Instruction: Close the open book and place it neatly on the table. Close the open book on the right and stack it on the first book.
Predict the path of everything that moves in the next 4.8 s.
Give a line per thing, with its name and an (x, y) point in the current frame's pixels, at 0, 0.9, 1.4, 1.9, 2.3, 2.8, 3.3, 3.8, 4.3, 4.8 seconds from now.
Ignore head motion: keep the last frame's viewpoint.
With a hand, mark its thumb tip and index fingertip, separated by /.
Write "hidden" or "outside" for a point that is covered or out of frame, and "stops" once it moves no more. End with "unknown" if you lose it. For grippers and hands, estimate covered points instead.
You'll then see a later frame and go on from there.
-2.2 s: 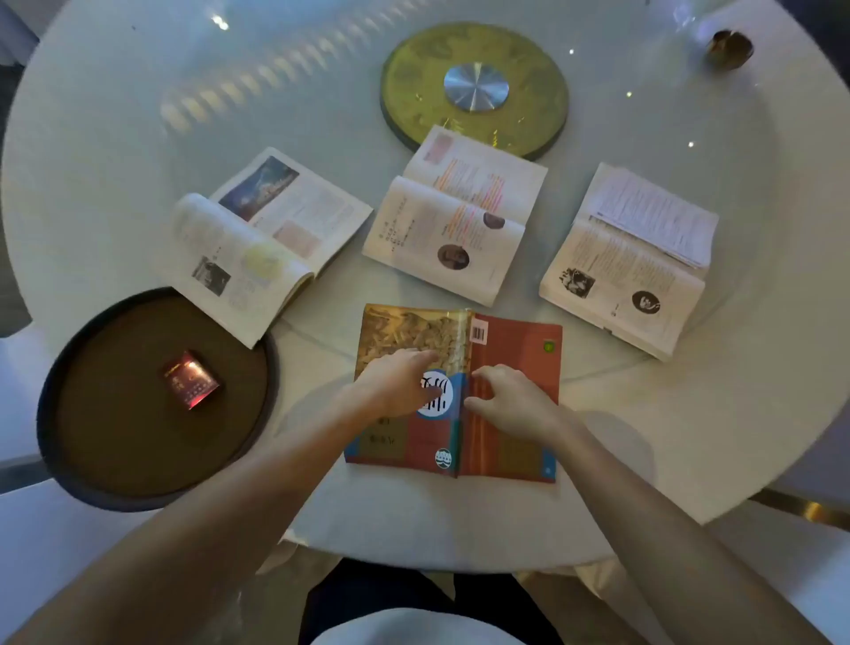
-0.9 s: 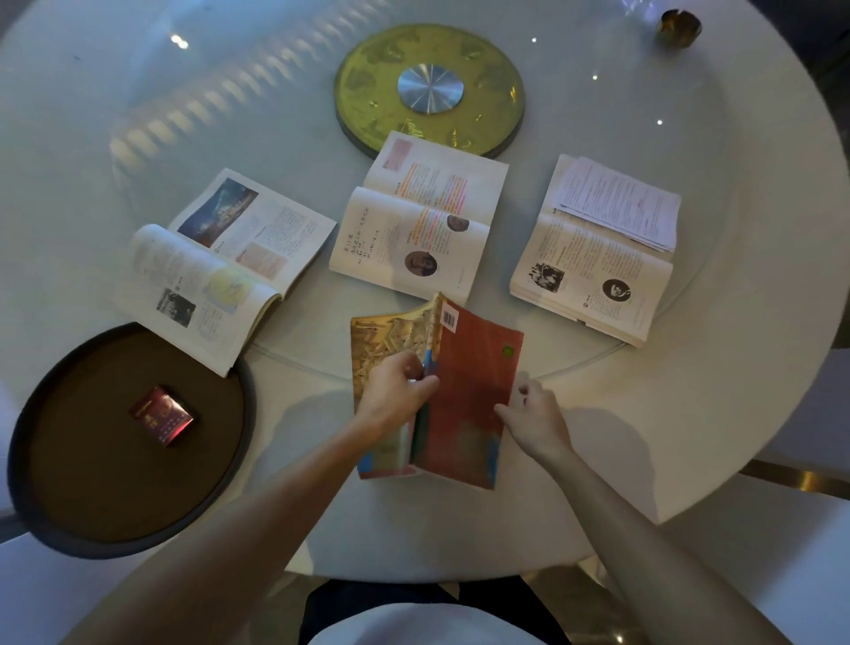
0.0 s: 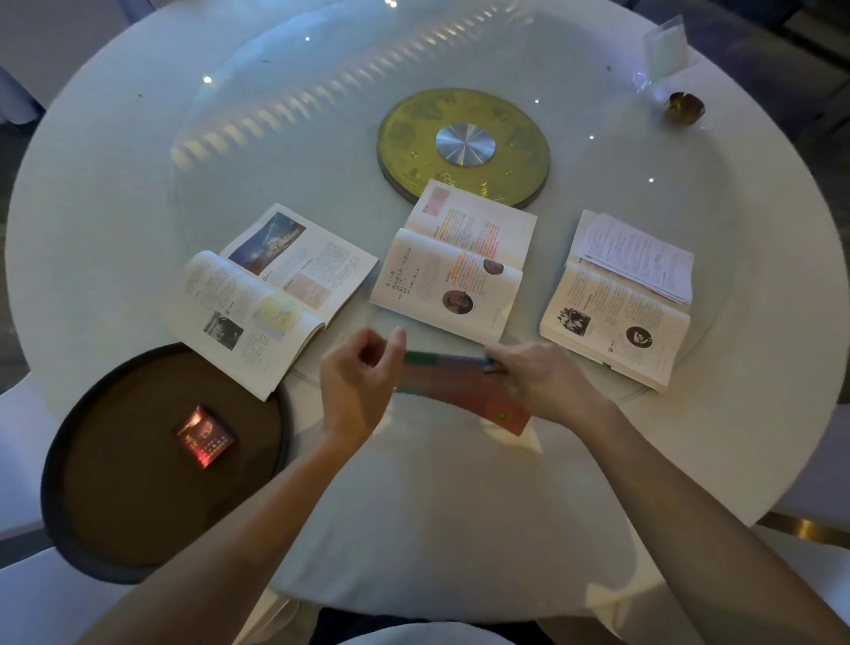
Chinese history book with golden relief cover: (458, 383) (472, 379) (459, 410) (457, 410) (458, 421) stops
world history book with battleship cover: (620, 297) (620, 297) (620, 297) (620, 297) (620, 297) (624, 296) (624, 306) (623, 303) (604, 300) (590, 308)
left hand: (397, 330)/(388, 361) (440, 348)/(452, 356) (427, 386)/(423, 382) (418, 388)/(405, 382) (476, 363)/(468, 357) (575, 302)/(546, 287) (561, 320)/(560, 324) (565, 302)/(565, 316) (564, 298)/(567, 309) (582, 315)/(567, 328)
right hand: (495, 372)/(498, 368) (506, 372)/(508, 376) (503, 405)/(493, 407) (506, 402)/(504, 401) (551, 378)/(553, 385) (664, 352)/(675, 361) (665, 384)/(658, 377) (699, 347)/(700, 340) (666, 273)/(659, 281) (624, 280)/(626, 276)

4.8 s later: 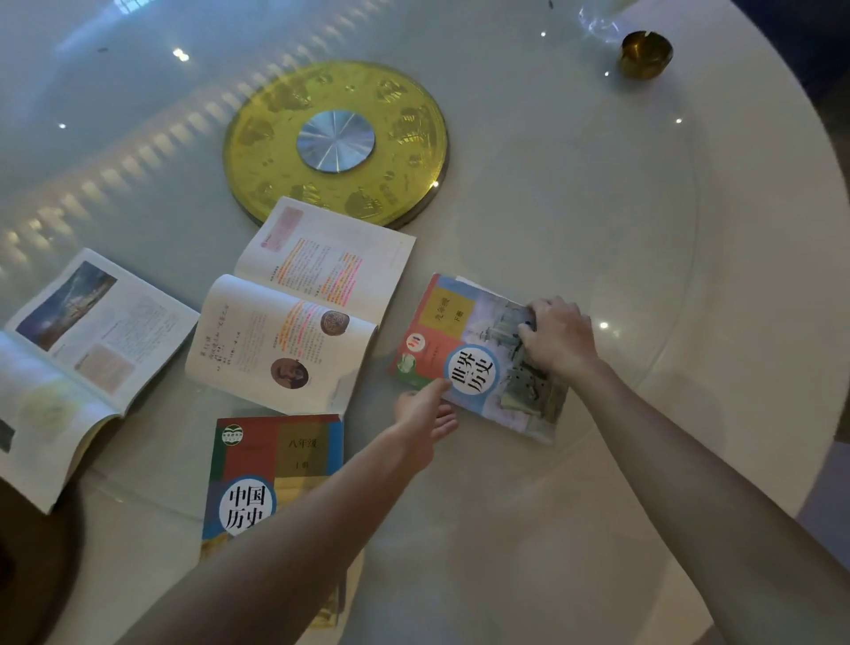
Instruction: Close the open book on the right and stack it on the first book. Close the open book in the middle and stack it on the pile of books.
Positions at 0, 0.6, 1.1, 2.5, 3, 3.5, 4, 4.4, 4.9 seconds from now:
world history book with battleship cover: (483, 359) (488, 395) (363, 438) (287, 505) (289, 512) stops
Chinese history book with horse chariot cover: (301, 309) (301, 309) (301, 309) (301, 309) (303, 306) (310, 298) (304, 316) (319, 310) (326, 308)
left hand: (451, 384)/(440, 397) (456, 384)/(453, 376) (300, 438)/(300, 419) (211, 497)/(218, 497) (226, 335)/(207, 318) (216, 302)/(206, 298) (191, 305)/(200, 313) (235, 304)/(237, 313) (286, 336)/(287, 343)
right hand: (525, 324)/(534, 313) (524, 414)/(536, 425) (408, 455)/(402, 449) (323, 503)/(320, 523) (347, 363)/(360, 367) (363, 327)/(360, 330) (372, 329)/(360, 332) (379, 311)/(373, 318) (365, 292)/(384, 268)

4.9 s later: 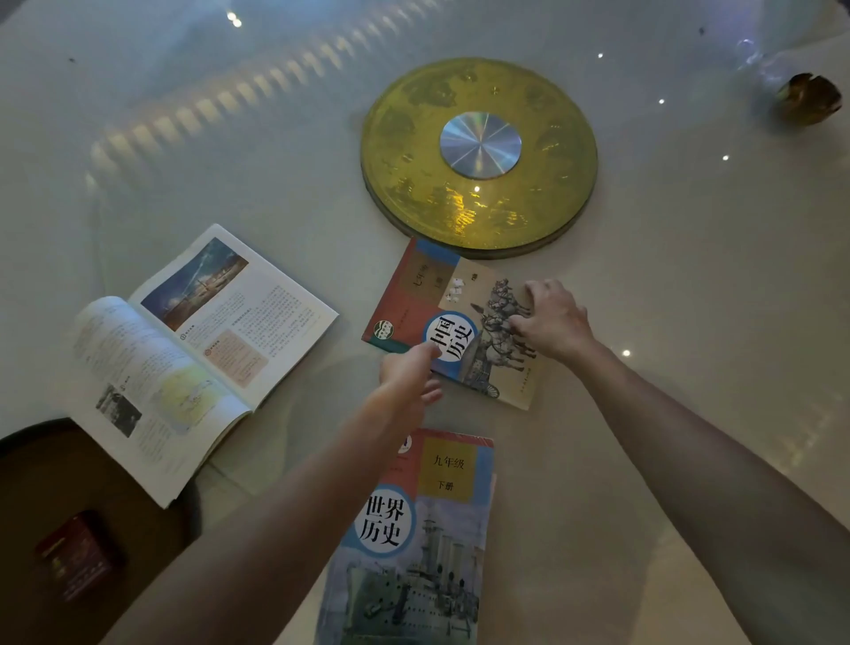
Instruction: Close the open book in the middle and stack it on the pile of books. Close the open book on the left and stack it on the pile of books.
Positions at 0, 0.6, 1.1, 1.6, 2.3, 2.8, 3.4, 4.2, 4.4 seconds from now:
Chinese history book with horse chariot cover: (458, 323) (498, 321) (469, 368) (416, 535) (407, 548) (425, 486) (443, 426) (440, 414) (440, 414)
world history book with plain tan cover: (195, 362) (195, 362) (195, 362) (195, 362) (195, 362) (195, 362) (195, 362) (205, 353) (210, 350)
left hand: (435, 352)/(426, 357) (459, 310)/(456, 299) (419, 345)/(426, 322) (361, 505)/(358, 484) (348, 537)/(358, 532) (363, 477)/(378, 468) (381, 424)/(381, 405) (128, 431)/(91, 442) (124, 442)/(90, 454)
right hand: (514, 314)/(529, 290) (550, 358)/(555, 369) (531, 387)/(520, 379) (476, 538)/(478, 537) (471, 569)/(477, 582) (484, 502)/(492, 514) (496, 442)/(517, 436) (212, 442)/(198, 380) (230, 440)/(204, 385)

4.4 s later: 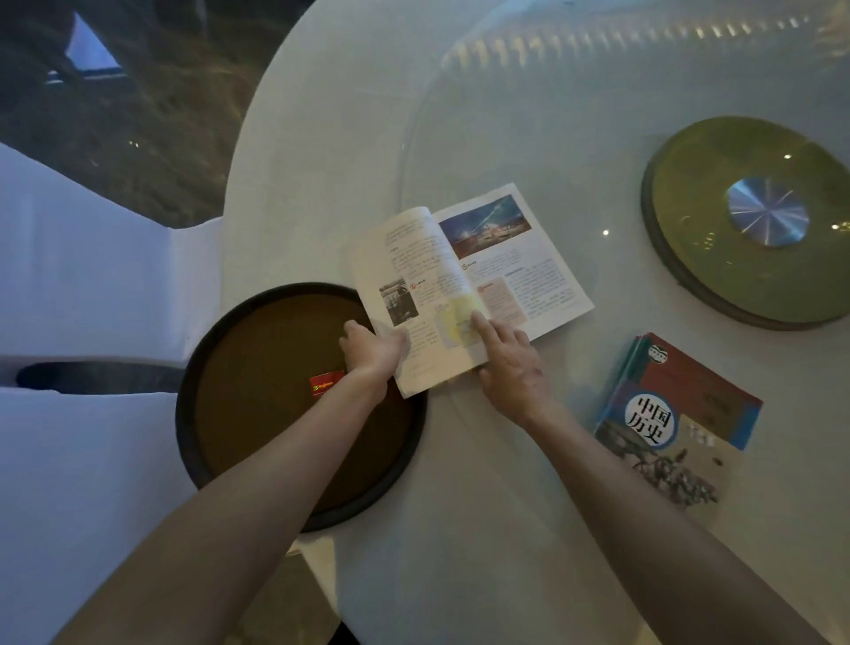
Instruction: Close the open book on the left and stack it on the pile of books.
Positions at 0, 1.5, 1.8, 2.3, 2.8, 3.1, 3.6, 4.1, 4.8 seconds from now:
world history book with plain tan cover: (465, 286) (501, 359) (498, 359) (521, 341) (653, 387) (661, 437) (659, 445) stops
left hand: (401, 330)/(359, 326) (466, 376)/(441, 365) (466, 375)/(454, 382) (520, 334)/(508, 317) (644, 382)/(632, 356) (628, 413)/(633, 404) (611, 422)/(622, 415) (607, 429)/(620, 429) (608, 428)/(614, 423)
right hand: (481, 369)/(478, 315) (554, 392)/(552, 401) (553, 376)/(570, 372) (571, 378)/(565, 390) (720, 434)/(708, 429) (722, 473)/(710, 470) (715, 491)/(713, 500) (708, 492)/(707, 514) (709, 492)/(704, 507)

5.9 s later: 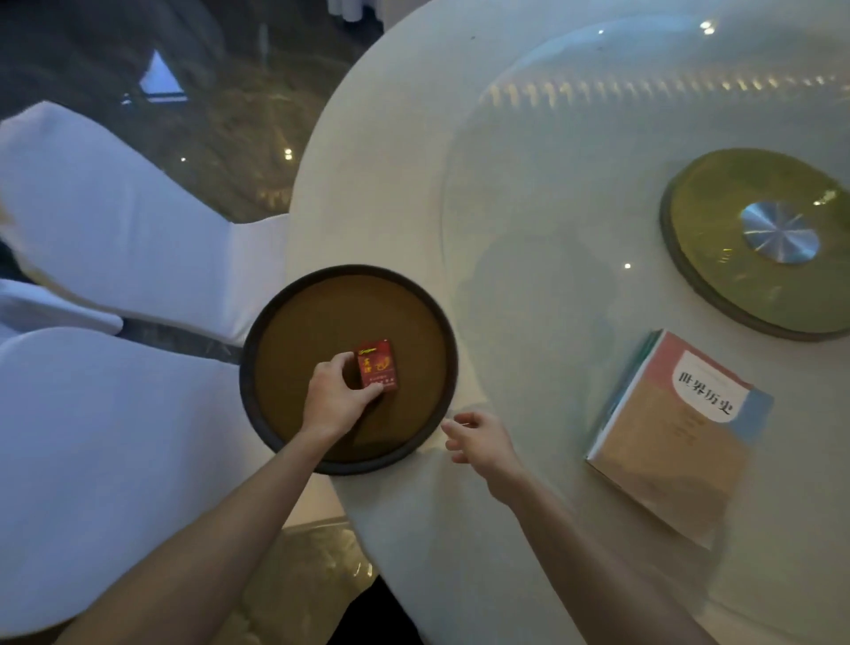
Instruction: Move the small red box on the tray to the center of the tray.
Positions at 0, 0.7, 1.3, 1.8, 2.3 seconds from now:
small red box: (376, 366) (380, 362) (383, 354) (398, 348) (403, 348)
left hand: (385, 388)/(352, 355) (401, 378)/(356, 338) (377, 376)/(376, 328) (389, 368)/(389, 323) (396, 366)/(375, 329)
right hand: (447, 422)/(451, 423) (430, 415)/(440, 421) (446, 406)/(446, 405) (416, 359)/(426, 325) (416, 354)/(429, 333)

